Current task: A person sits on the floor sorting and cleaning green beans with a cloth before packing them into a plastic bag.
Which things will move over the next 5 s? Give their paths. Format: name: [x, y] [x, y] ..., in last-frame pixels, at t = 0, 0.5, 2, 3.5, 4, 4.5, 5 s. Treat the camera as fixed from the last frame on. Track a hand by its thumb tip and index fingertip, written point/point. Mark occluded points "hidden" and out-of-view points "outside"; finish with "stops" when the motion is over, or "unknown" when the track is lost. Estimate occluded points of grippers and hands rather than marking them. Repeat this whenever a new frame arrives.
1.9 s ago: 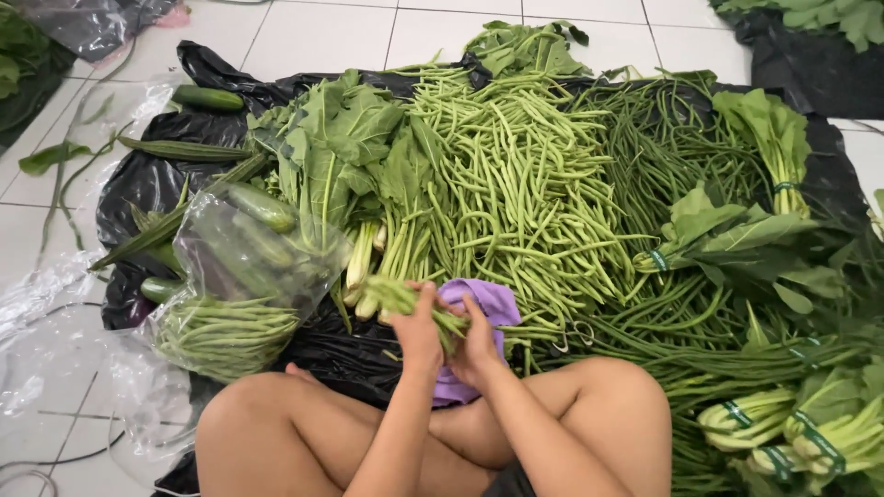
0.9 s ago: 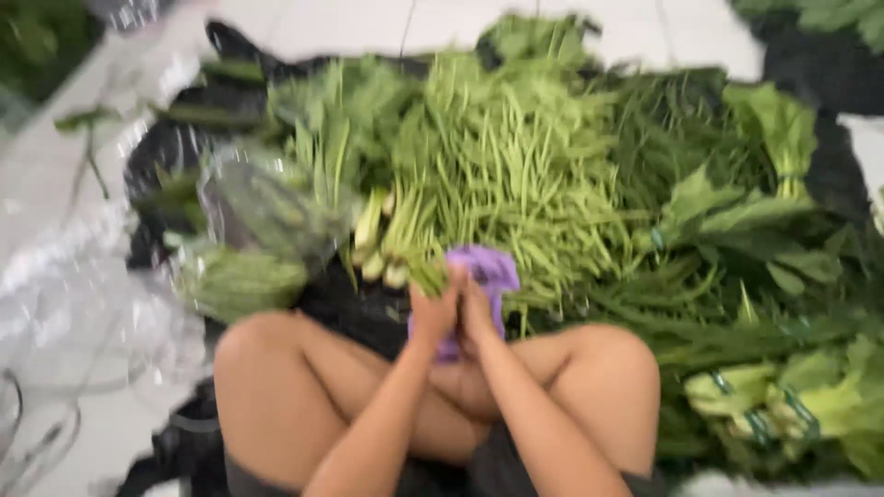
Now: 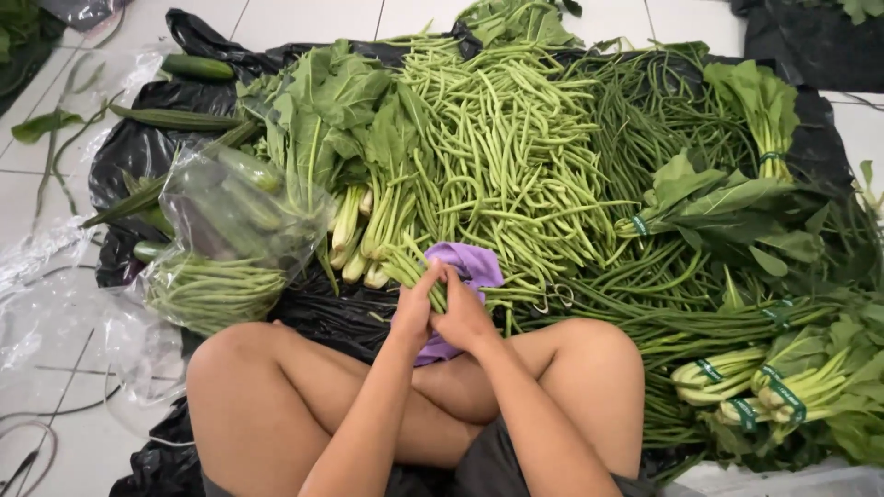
bunch of green beans: [418, 276] [430, 276] [459, 283] stops
clear plastic bag of green beans: [228, 260] [228, 260] [236, 257] [351, 260] [340, 269] [328, 268] [282, 264]
left hand: [435, 258]/[438, 278] [458, 276]/[452, 272] [178, 188]/[175, 215] [306, 200]/[311, 219] [281, 229]/[299, 248] [276, 203]/[274, 198] [283, 183]/[277, 182]
right hand: [426, 312]/[435, 271] [429, 312]/[427, 288] [437, 286]/[448, 287] [444, 285]/[454, 285] [444, 286]/[453, 287] [446, 284]/[456, 283] [439, 288]/[448, 284]

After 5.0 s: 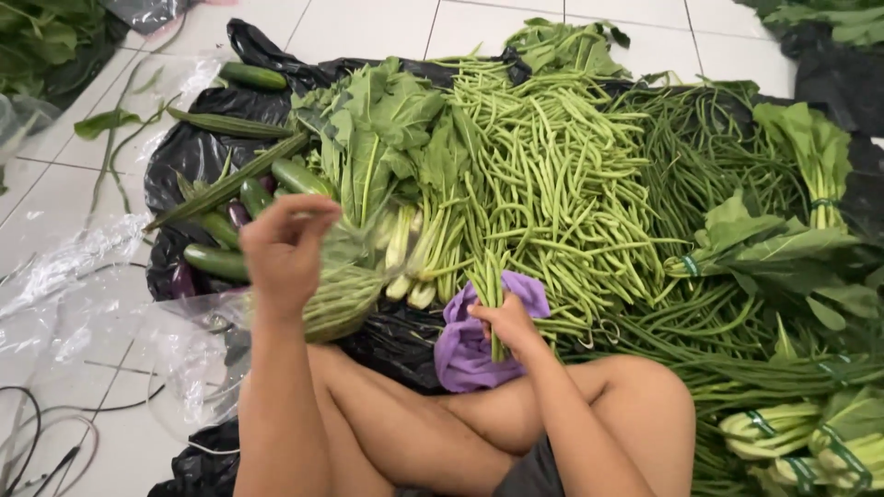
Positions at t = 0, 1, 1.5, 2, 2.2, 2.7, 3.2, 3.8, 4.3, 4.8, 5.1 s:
bunch of green beans: [493, 306] [498, 301] [506, 300] [508, 299] [503, 296] [536, 302] [539, 301] [529, 306] [578, 301] [562, 334] [541, 332]
clear plastic bag of green beans: [336, 287] [323, 273] [324, 278] [248, 267] [262, 246] [389, 309] [413, 314] [444, 320] [449, 317] [450, 330] [450, 333]
left hand: [341, 205]/[337, 204] [395, 267]/[401, 249] [316, 242]/[336, 229] [173, 217]/[188, 247] [288, 224]/[323, 227] [469, 355]/[484, 369] [465, 351]/[484, 363] [519, 389]/[511, 377] [501, 365]/[527, 339] [507, 320]/[504, 317] [505, 315]/[505, 310]
right hand: [471, 312]/[479, 309] [476, 307]/[485, 306] [483, 305]/[491, 304] [489, 304]/[492, 303] [484, 302]/[489, 302] [511, 295]/[516, 292] [527, 282]/[530, 297] [519, 323]/[505, 308] [553, 310]/[550, 302] [553, 351]/[540, 334] [552, 362]/[533, 339]

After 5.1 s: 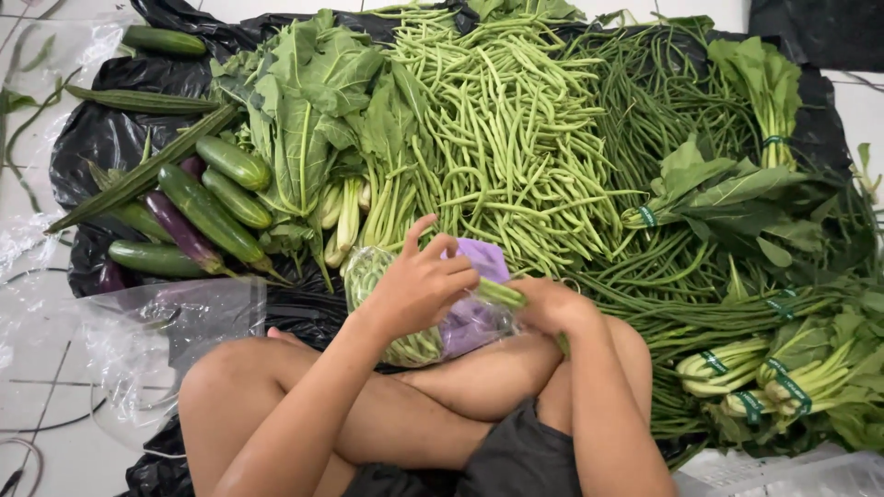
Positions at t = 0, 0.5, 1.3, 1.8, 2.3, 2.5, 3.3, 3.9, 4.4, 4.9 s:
bunch of green beans: [508, 295] [496, 300] [464, 283] [440, 276] [439, 294] [426, 293] hidden hidden hidden hidden
left hand: [466, 288]/[465, 284] [496, 309]/[495, 301] [477, 350]/[494, 339] [490, 347]/[507, 350] [510, 344]/[516, 349] [506, 338]/[517, 347] [510, 370]/[534, 365] [510, 384]/[530, 378] [514, 371]/[538, 363] [496, 319]/[502, 317]
right hand: [520, 326]/[500, 302] [491, 311]/[475, 303] [482, 294]/[459, 263] [452, 284]/[449, 274] [481, 325]/[480, 320] [469, 323]/[467, 325] [454, 316]/[461, 304] [441, 316]/[438, 314] [436, 297]/[437, 295] [453, 292]/[456, 291]

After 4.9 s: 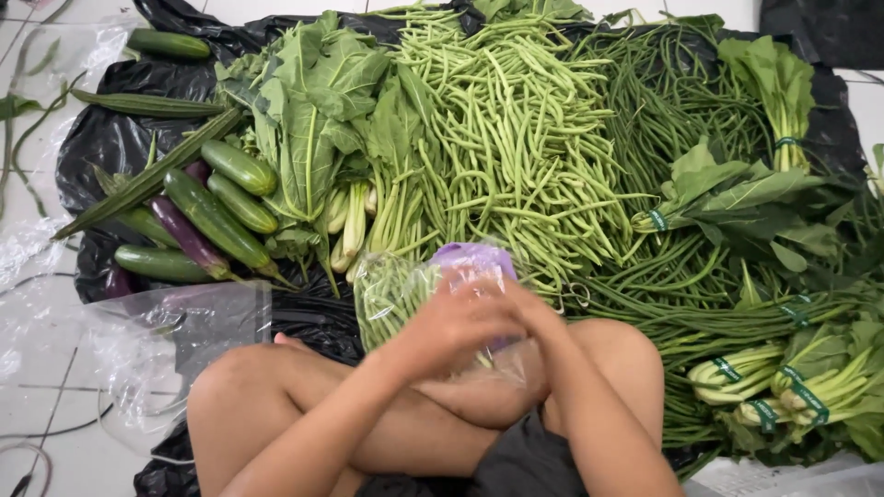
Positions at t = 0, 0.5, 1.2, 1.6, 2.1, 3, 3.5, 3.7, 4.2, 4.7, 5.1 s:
clear plastic bag of green beans: [414, 304] [436, 312] [392, 296] [264, 266] [240, 248] stops
handful of green beans: hidden hidden hidden hidden hidden hidden hidden hidden [450, 238] [491, 218] [492, 249]
left hand: [510, 328]/[515, 325] [470, 270]/[462, 252] [307, 219]/[332, 239] [84, 259]/[109, 241] [145, 200]/[165, 213] [431, 259]/[435, 242] [445, 274]/[440, 258] [449, 254]/[444, 244] [440, 226]/[434, 230] [468, 234]/[479, 225] [483, 276]/[482, 271]
right hand: [463, 296]/[466, 294] [544, 245]/[540, 237] [464, 308]/[452, 276] [366, 368]/[349, 304] [401, 291]/[390, 279] [522, 241]/[538, 217] [489, 228]/[525, 178] [493, 238]/[502, 200] [452, 285]/[449, 256] [507, 210]/[485, 211] [493, 222]/[492, 219]

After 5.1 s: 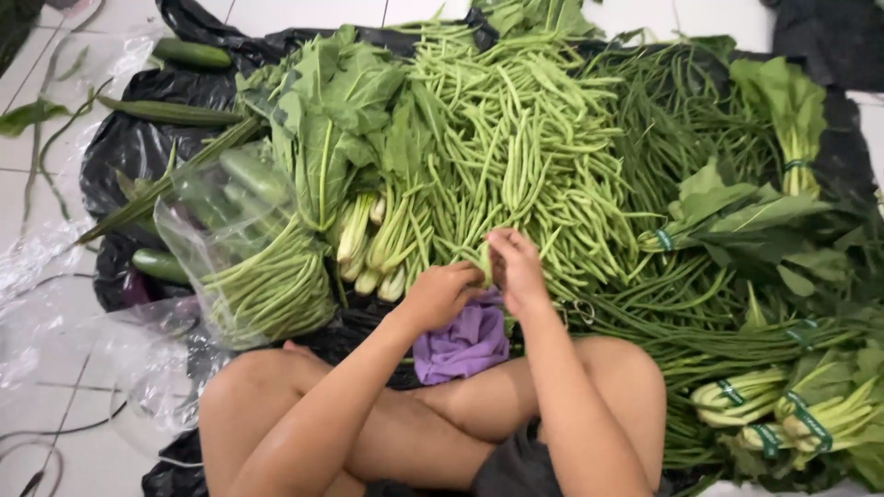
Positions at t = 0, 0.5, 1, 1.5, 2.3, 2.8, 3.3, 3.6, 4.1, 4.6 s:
handful of green beans: [488, 262] [494, 248] [539, 240] [525, 243] [508, 281] [498, 257] [504, 255] [502, 255] [496, 247] [515, 260]
left hand: [478, 288]/[478, 284] [470, 276]/[474, 266] [446, 281]/[452, 271] [430, 263]/[432, 245] [480, 300]/[478, 278] [465, 254]/[459, 229] [425, 276]/[433, 261] [444, 273]/[439, 261] [457, 246]/[464, 233] [429, 275]/[432, 260]
right hand: [490, 235]/[489, 232] [498, 225]/[496, 248] [559, 207]/[538, 190] [506, 232]/[506, 209] [495, 270]/[485, 240] [508, 226]/[502, 208] [505, 225]/[488, 205] [501, 231]/[493, 206] [493, 248]/[479, 196] [506, 248]/[516, 199]

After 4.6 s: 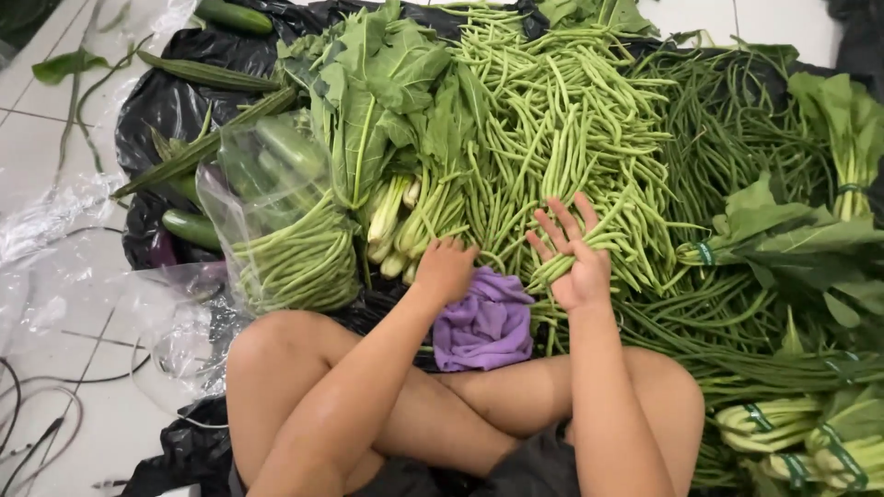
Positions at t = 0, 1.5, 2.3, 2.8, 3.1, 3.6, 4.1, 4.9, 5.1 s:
handful of green beans: [566, 260] [550, 275] [579, 273] [552, 269] [561, 261] [566, 270] [539, 262] [566, 275] [567, 277]
left hand: [473, 266]/[476, 250] [523, 265]/[534, 256] [489, 230]/[491, 225] [534, 259]/[534, 248] [504, 238]/[504, 233] [443, 238]/[446, 223] [499, 232]/[492, 206] [501, 279]/[511, 262] [503, 278]/[496, 275]
right hand: [559, 247]/[574, 198] [563, 246]/[556, 230] [573, 253]/[575, 234] [546, 252]/[542, 238] [570, 239]/[558, 237] [561, 252]/[561, 234] [527, 252]/[516, 241] [554, 261]/[548, 235] [555, 262]/[549, 238]

